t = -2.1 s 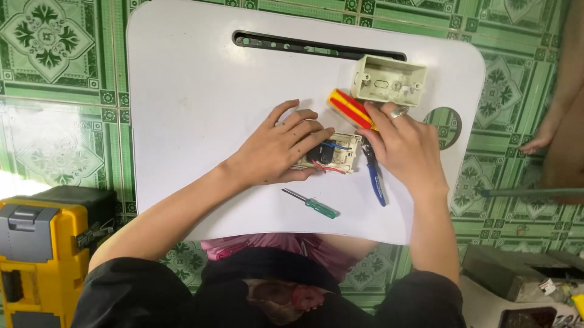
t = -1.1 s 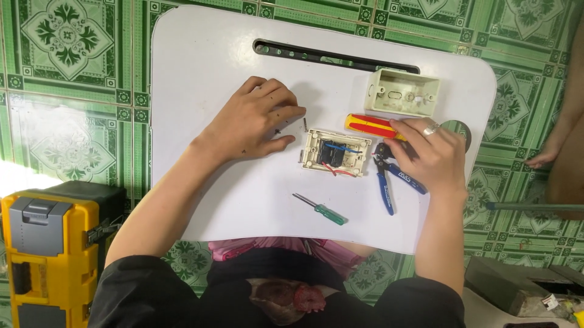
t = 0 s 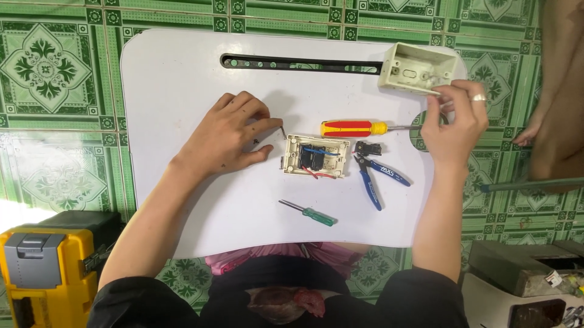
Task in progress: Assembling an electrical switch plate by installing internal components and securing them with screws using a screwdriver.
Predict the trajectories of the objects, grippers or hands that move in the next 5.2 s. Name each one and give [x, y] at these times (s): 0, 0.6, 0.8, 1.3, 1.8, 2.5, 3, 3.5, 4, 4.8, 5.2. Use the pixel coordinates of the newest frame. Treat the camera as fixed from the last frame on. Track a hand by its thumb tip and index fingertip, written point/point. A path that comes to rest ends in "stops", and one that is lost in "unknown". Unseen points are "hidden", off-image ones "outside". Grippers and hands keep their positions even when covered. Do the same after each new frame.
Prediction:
cream plastic back box: [418, 69] [427, 73] [424, 72] [418, 88] stops
white lap table: [294, 139] [294, 139] [294, 139] [294, 139] [294, 139] [289, 157] [280, 203] [281, 227] [287, 184] [281, 157] [281, 157]
left hand: [270, 146]/[279, 121] [252, 132]/[259, 134] [243, 141]/[260, 130] [257, 138]/[259, 133] [260, 135]/[260, 134] [147, 155]/[143, 133] [102, 193]/[96, 165] [29, 263]/[20, 210] [99, 196]/[79, 161] [134, 181]/[84, 150] [291, 259]/[297, 251]
right hand: [434, 93]/[437, 92] [436, 95]/[445, 91] [434, 95]/[443, 84] [384, 126]/[385, 119] [381, 124]/[383, 119] [427, 166]/[435, 149] [445, 227]/[449, 198] [497, 234]/[488, 205] [445, 205]/[451, 174] [494, 179]/[495, 173] outside

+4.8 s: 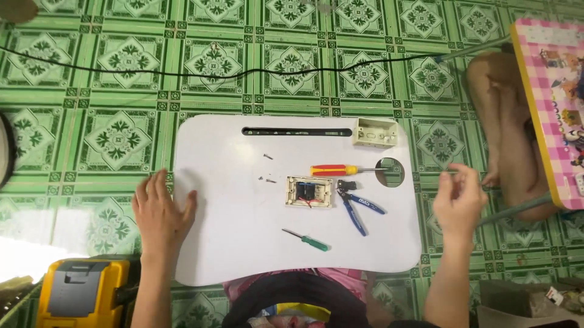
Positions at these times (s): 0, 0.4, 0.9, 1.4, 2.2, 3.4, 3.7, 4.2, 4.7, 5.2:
cream switch plate with wires: [309, 192] [309, 192] [309, 192] [309, 192] [309, 192] [310, 186] [310, 186] [309, 186] [308, 183] [304, 173]
small black switch module: [347, 185] [347, 185] [347, 185] [347, 185] [349, 178] [346, 184] [329, 193] [323, 191] [327, 190] [339, 171]
long metal screw: [268, 157] [268, 157] [268, 157] [268, 157] [289, 165] hidden hidden hidden hidden hidden
left hand: [191, 193]/[162, 170] [308, 266]/[314, 253] [319, 265]/[313, 243] [282, 160]/[279, 138] [280, 171]/[288, 156] [301, 199]/[305, 172] [300, 198]/[306, 174] [298, 197]/[304, 172] [303, 195]/[302, 166] [285, 166]/[296, 141]
right hand: [446, 173]/[446, 169] [369, 255]/[404, 281] [442, 271]/[449, 289] [358, 178]/[370, 184] [350, 165]/[349, 169] [350, 186]/[352, 182] [335, 194]/[336, 192] [331, 192]/[330, 192] [333, 191]/[333, 189] [344, 176]/[347, 173]

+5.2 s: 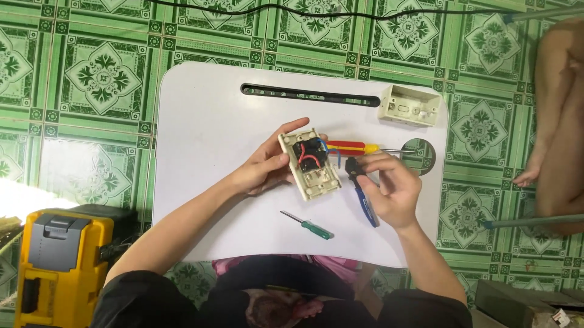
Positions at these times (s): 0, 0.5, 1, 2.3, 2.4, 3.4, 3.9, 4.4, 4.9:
cream switch plate with wires: [310, 162] [312, 159] [312, 158] [302, 151] [304, 152] [311, 196] [295, 183] [294, 184] [292, 145]
small black switch module: [353, 166] [314, 167] [310, 167] [306, 165] [308, 167] [321, 203] [304, 186] [305, 186] [304, 148]
left hand: [286, 157]/[306, 120] [294, 145]/[313, 124] [294, 145]/[312, 126] [310, 173]/[287, 107] [307, 174]/[285, 109] [262, 161]/[267, 136] [255, 153]/[256, 149] [261, 153]/[258, 152] [271, 134]/[265, 136]
right hand: [358, 175]/[363, 172] [329, 172]/[332, 170] [319, 172]/[320, 174] [325, 170]/[326, 176] [331, 173]/[338, 161] [334, 201]/[321, 186] [317, 189]/[319, 167] [315, 189]/[319, 167] [323, 265]/[357, 253]

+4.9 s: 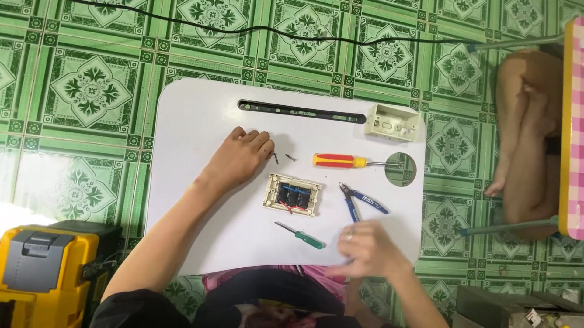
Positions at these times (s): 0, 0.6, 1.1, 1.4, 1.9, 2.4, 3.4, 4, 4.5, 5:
red and yellow screwdriver: [355, 162] [355, 162] [355, 162] [355, 162] [341, 124] stops
left hand: [269, 148]/[263, 150] [278, 126]/[269, 124] [276, 103]/[268, 104] [277, 100]/[271, 102] [284, 110]/[278, 111] [281, 110]/[279, 110] [258, 87]/[263, 83] [278, 116]/[279, 113] [276, 104]/[277, 108] [267, 99]/[276, 99]
right hand: [322, 274]/[353, 261] [315, 250]/[336, 245] [315, 228]/[337, 222] [317, 237]/[339, 224] [328, 131]/[332, 120] stops

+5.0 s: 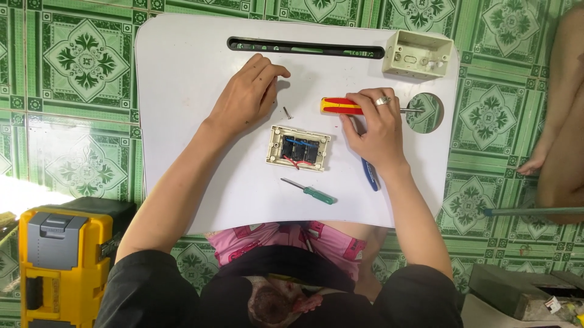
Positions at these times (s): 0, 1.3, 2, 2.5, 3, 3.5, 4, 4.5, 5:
long metal screw: hidden hidden hidden hidden [297, 92] [295, 117] stops
left hand: [273, 76]/[284, 75] [288, 75]/[295, 77] [291, 81]/[294, 84] [291, 84]/[292, 86] [291, 85]/[291, 87] stops

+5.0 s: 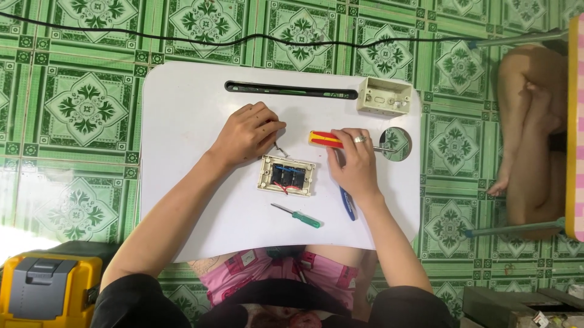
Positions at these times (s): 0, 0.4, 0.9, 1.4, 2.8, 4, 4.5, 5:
red and yellow screwdriver: [341, 141] [341, 140] [341, 141] [341, 142] [359, 153] [350, 143] [351, 147] [369, 134]
left hand: [279, 128]/[282, 127] [279, 129]/[282, 130] [280, 127]/[282, 129] [273, 130]/[274, 132] [279, 120]/[282, 124] [287, 130]/[293, 128] [288, 133]/[288, 136] [290, 136]/[293, 125]
right hand: [328, 147]/[331, 133] [328, 146]/[331, 133] [328, 147]/[331, 133] [328, 146]/[330, 133] [347, 150]/[356, 149] [344, 147]/[372, 137] [342, 151]/[370, 140] [374, 135]/[394, 123]

